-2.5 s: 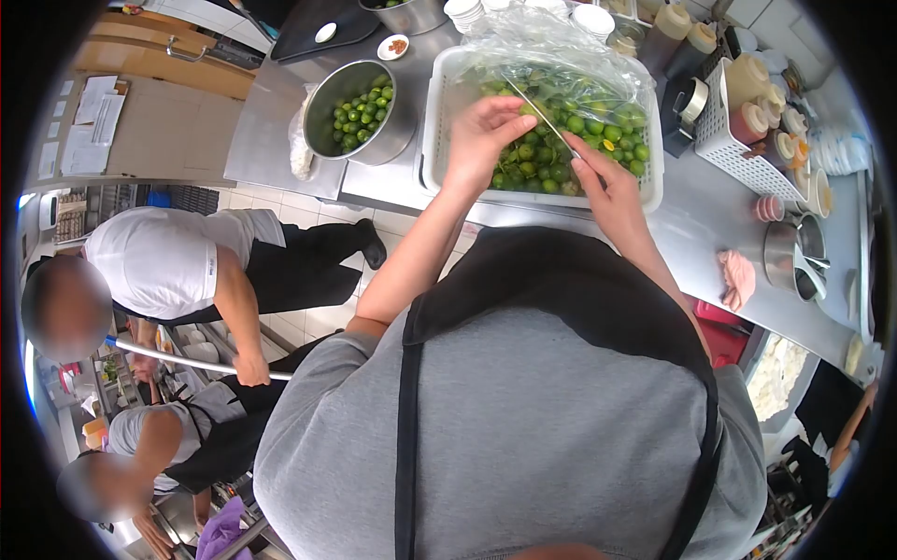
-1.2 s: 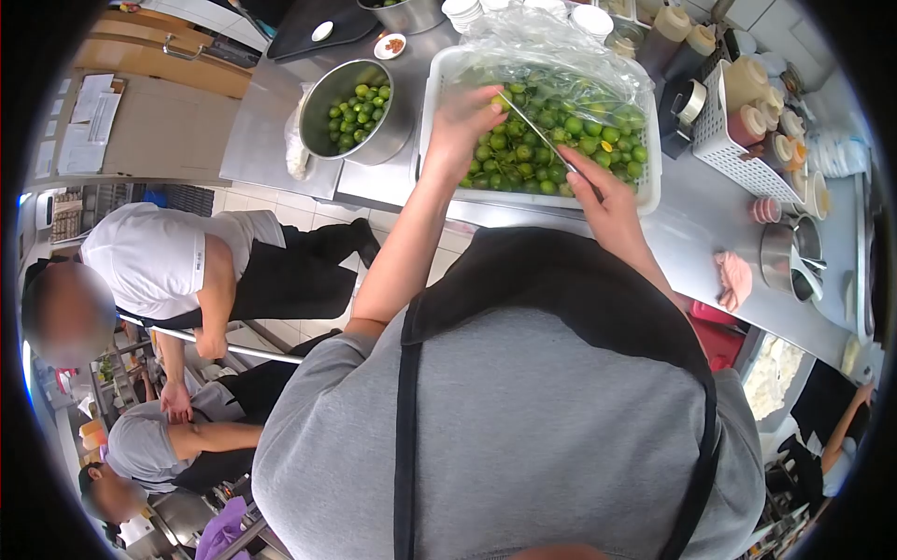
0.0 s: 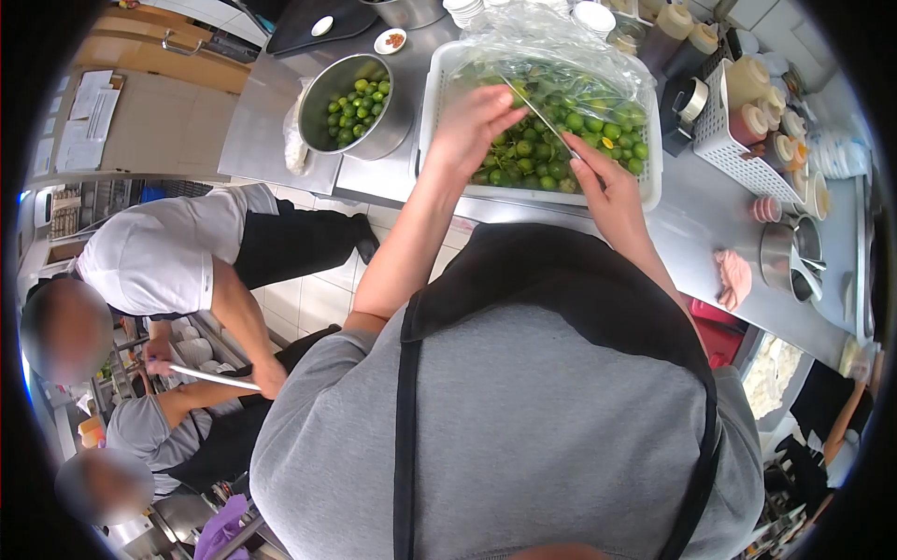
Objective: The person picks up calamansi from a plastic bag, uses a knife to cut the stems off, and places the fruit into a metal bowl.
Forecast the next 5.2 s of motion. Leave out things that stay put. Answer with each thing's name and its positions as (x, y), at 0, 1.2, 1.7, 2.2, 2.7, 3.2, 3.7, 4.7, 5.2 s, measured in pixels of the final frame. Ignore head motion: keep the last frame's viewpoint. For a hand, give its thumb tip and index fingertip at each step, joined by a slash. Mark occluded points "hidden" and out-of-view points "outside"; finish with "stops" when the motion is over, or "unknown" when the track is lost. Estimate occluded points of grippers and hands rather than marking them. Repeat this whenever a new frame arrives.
kitchen knife: (549, 123) (548, 127) (553, 125) (550, 129) (547, 136) (565, 133) (545, 131) stops
green calamansi: hidden (495, 86) (524, 109) (501, 87) (495, 88) hidden hidden hidden hidden
green calamansi: hidden hidden hidden hidden hidden hidden (485, 93) (499, 88) (505, 98)
left hand: (505, 92)/(507, 84) (482, 89)/(486, 71) (519, 113)/(519, 95) (506, 92)/(497, 76) (478, 87)/(480, 75) (485, 121)/(481, 102) (485, 107)/(483, 82) (496, 93)/(492, 77) (491, 94)/(495, 86)

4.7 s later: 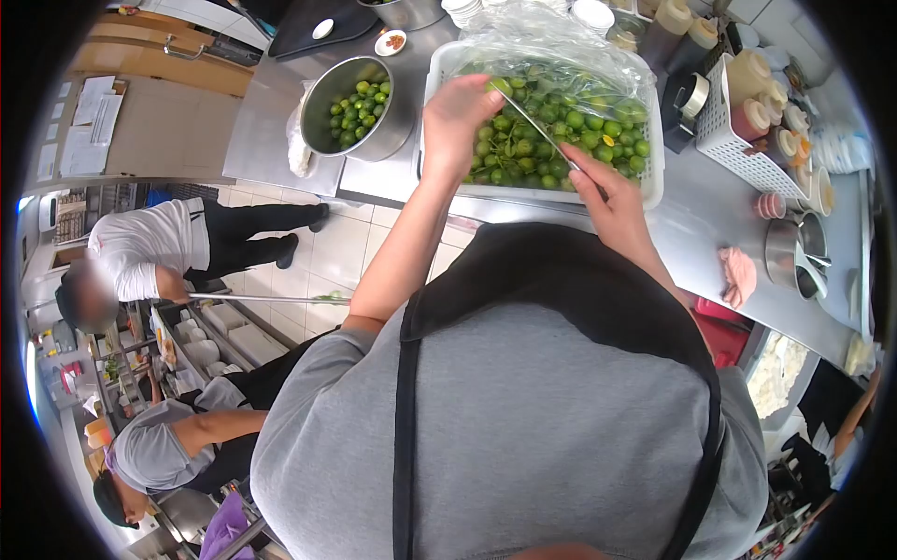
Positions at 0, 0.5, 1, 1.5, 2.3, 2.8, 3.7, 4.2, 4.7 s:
green calamansi: hidden hidden hidden hidden (488, 94) (500, 95) (368, 73) hidden hidden
left hand: (494, 93)/(489, 77) (488, 94)/(492, 86) (426, 101)/(416, 85) (475, 119)/(466, 99) (486, 98)/(483, 84) (501, 104)/(495, 85) (370, 75)/(354, 63) (478, 109)/(478, 98) (496, 109)/(493, 89)

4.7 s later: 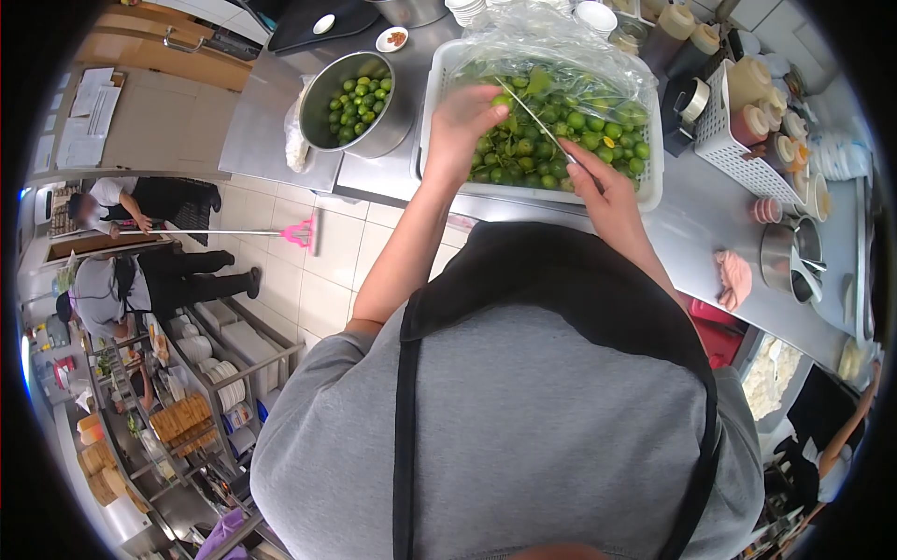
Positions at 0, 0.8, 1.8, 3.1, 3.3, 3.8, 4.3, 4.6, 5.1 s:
green calamansi: (502, 102) (494, 85) hidden hidden hidden hidden hidden hidden hidden
green calamansi: hidden hidden (503, 115) (494, 98) (493, 96) (508, 98) (503, 101) (484, 91) hidden
left hand: (499, 107)/(496, 87) (494, 91)/(486, 76) (505, 117)/(496, 104) (492, 101)/(492, 86) (491, 100)/(490, 85) (507, 104)/(502, 83) (506, 107)/(499, 92) (464, 87)/(470, 81) (418, 94)/(416, 88)
right hand: (571, 164)/(564, 142) (573, 168)/(566, 138) (580, 162)/(577, 134) (574, 166)/(565, 140) (572, 172)/(564, 147) (584, 156)/(578, 128) (570, 164)/(564, 136) (565, 167)/(560, 138) (585, 163)/(581, 139)

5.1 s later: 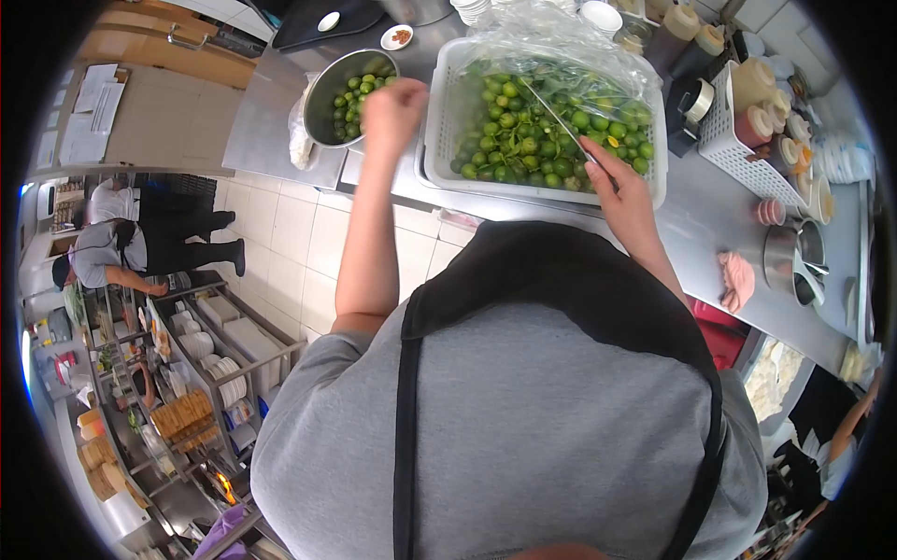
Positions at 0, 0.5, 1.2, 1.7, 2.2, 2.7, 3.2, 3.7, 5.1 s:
kitchen knife: (565, 127) (570, 123) (543, 133) (549, 121) (545, 123) (571, 120) (563, 131) (544, 126) (536, 122)
green calamansi: hidden hidden (489, 88) (503, 86) (513, 97) hidden hidden hidden hidden
green calamansi: hidden hidden hidden hidden hidden hidden (507, 114) (483, 85) (496, 83)
left hand: (423, 92)/(421, 85) (474, 109)/(468, 85) (483, 88)/(484, 75) (502, 92)/(499, 76) (504, 92)/(508, 81) (415, 87)/(411, 77) (509, 120)/(503, 100) (474, 88)/(474, 75) (493, 87)/(489, 74)
right hand: (590, 162)/(585, 138) (591, 160)/(588, 136) (574, 169)/(564, 140) (582, 161)/(574, 132) (575, 157)/(567, 128) (594, 157)/(592, 133) (595, 161)/(586, 137) (566, 159)/(561, 133) (565, 159)/(557, 131)

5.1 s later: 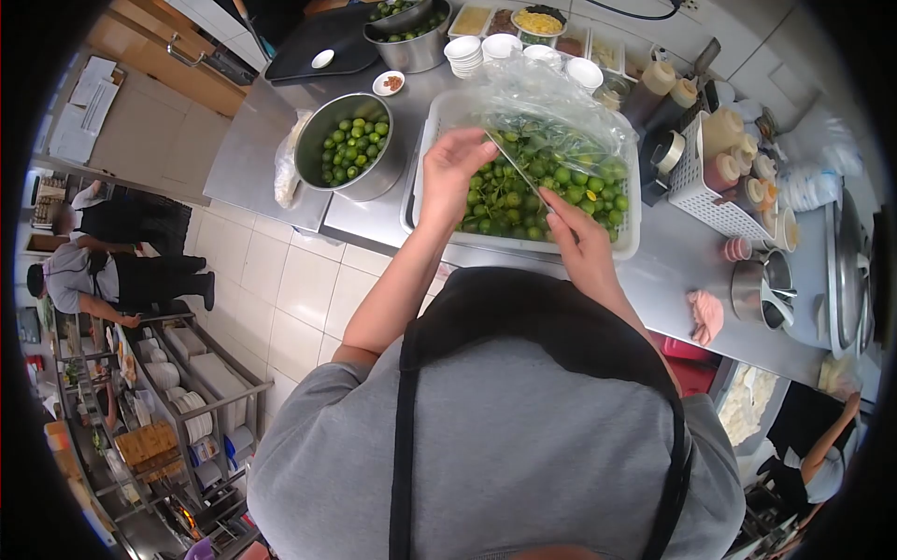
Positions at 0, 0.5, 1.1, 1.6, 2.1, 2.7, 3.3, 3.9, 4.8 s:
green calamansi: (492, 140) (400, 116) hidden hidden hidden hidden hidden hidden hidden
green calamansi: hidden hidden hidden (472, 140) (489, 142) (498, 147) (505, 154) hidden hidden
left hand: (489, 144)/(485, 130) (395, 118)/(391, 109) (467, 155)/(457, 149) (462, 141)/(465, 132) (485, 146)/(484, 132) (496, 153)/(494, 132) (504, 156)/(500, 143) (416, 135)/(412, 125) (477, 147)/(475, 131)
right hand: (552, 214)/(546, 188) (554, 218)/(550, 195) (566, 217)/(564, 196) (554, 213)/(551, 190) (555, 215)/(548, 192) (557, 207)/(553, 182) (553, 209)/(548, 181) (561, 213)/(557, 187) (549, 219)/(543, 193)

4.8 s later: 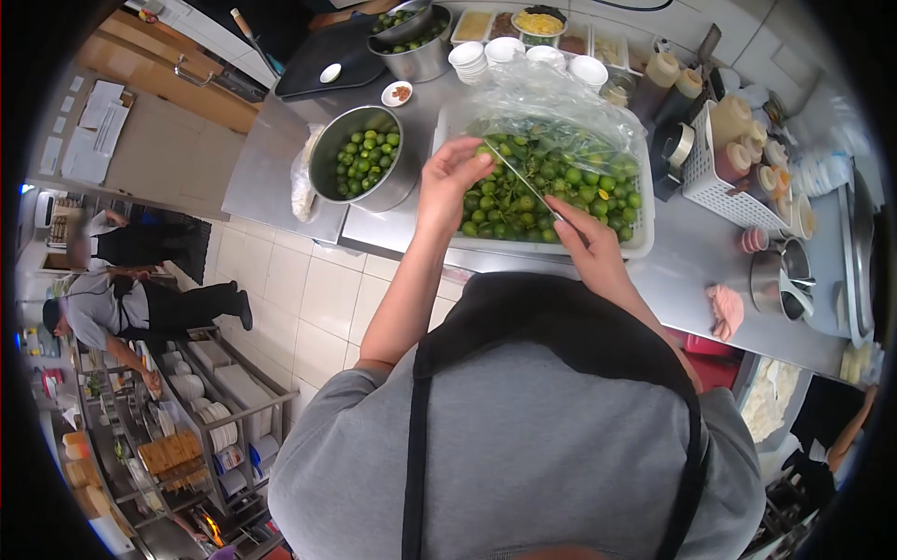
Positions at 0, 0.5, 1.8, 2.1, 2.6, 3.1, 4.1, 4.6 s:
green calamansi: hidden hidden hidden hidden (491, 154) (489, 153) (513, 160) (490, 147)
left hand: (484, 153)/(481, 137) (498, 158)/(496, 137) (457, 185)/(459, 177) (464, 196)/(465, 187) (487, 156)/(485, 140) (486, 157)/(484, 142) (510, 167)/(506, 145) (496, 153)/(486, 136)

